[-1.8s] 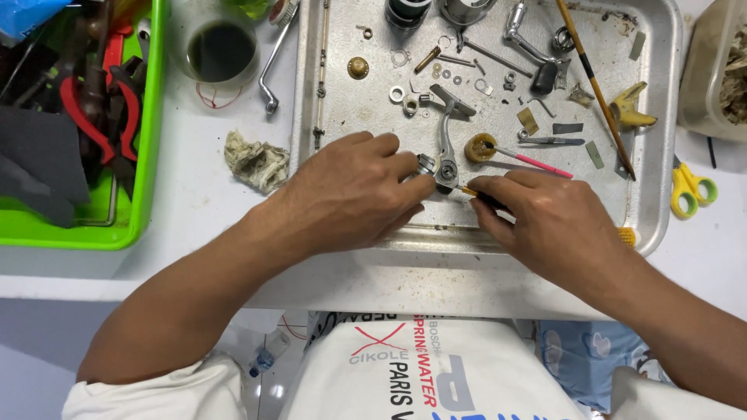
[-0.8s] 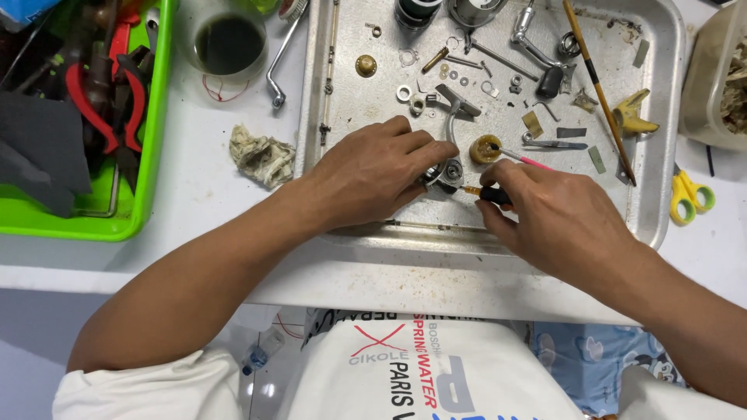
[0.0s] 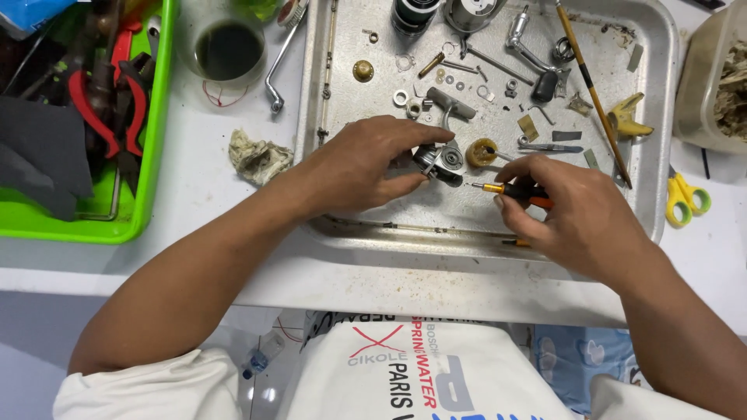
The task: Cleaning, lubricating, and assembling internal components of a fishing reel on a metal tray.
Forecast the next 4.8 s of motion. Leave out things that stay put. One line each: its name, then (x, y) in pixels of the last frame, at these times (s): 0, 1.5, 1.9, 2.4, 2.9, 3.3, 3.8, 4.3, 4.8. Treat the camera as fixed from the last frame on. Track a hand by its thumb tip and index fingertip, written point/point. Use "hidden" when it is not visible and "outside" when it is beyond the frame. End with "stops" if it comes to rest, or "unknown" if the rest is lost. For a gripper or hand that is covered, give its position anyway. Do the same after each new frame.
silver fishing reel body: (444, 159) (426, 149) (435, 139) (441, 122) (444, 128) (444, 130) (445, 134) (447, 138) (449, 141)
black and orange screwdriver: (516, 191) (475, 200) stops
metal tweezers: (550, 147) (549, 149) (580, 138) (520, 146) (510, 153) (509, 156) (508, 155) (501, 156) (497, 155)
left hand: (425, 180)/(451, 135) (400, 164)/(442, 137) (428, 155)/(445, 124) (437, 159)/(444, 107) (443, 166)/(449, 116) (443, 168)/(450, 117) (445, 171)/(452, 120) (446, 176)/(455, 126) (448, 178)/(458, 127)
right hand: (503, 206)/(501, 183) (547, 158)/(553, 144) (580, 145)/(582, 129) (519, 163)/(519, 136) (498, 172)/(494, 141) (500, 171)/(493, 145) (501, 164)/(492, 149) (506, 159)/(491, 158) (505, 157)/(490, 162)

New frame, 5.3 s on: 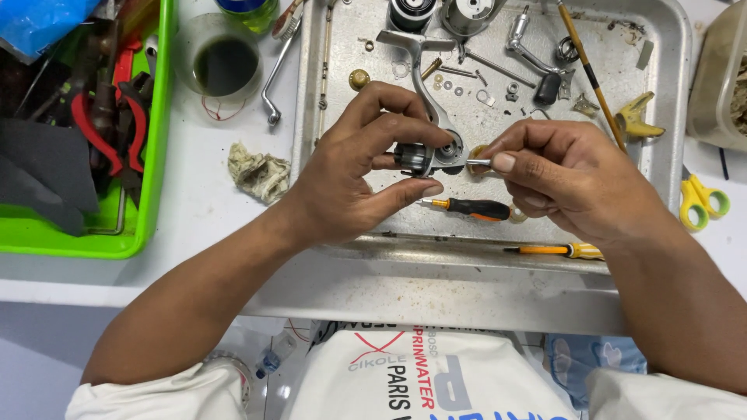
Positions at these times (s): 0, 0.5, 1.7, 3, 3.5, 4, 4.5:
silver fishing reel body: (438, 152) (439, 151) (423, 126) (427, 134) (441, 158) (449, 163) (439, 150)
black and orange screwdriver: (469, 208) (469, 208) (469, 208) (577, 131) (567, 128) (553, 164) (556, 162)
metal tweezers: (487, 163) (486, 163) (457, 172) (450, 187) stops
left hand: (439, 188)/(446, 140) (439, 189)/(447, 138) (419, 161)/(426, 111) (423, 165)/(434, 113) (435, 185)/(454, 144) (439, 192)/(457, 160) (432, 186)/(449, 133)
right hand: (496, 162)/(483, 167) (495, 161)/(481, 167) (456, 179)/(451, 164) (574, 155)/(610, 82) (561, 150)/(562, 81) (539, 176)/(535, 122) (545, 184)/(551, 115)

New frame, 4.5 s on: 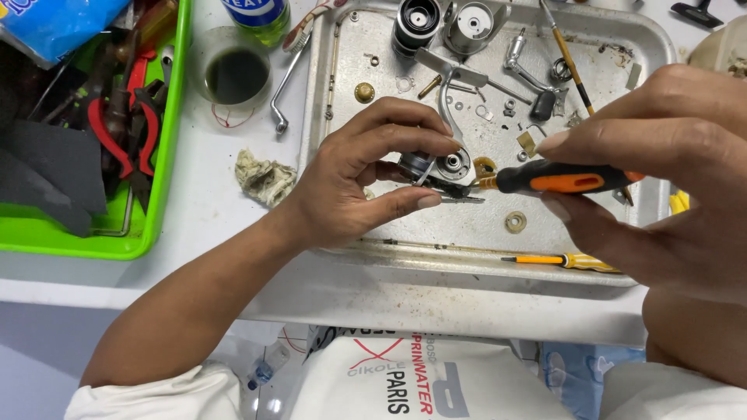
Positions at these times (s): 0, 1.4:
black and orange screwdriver: (554, 178) (545, 164)

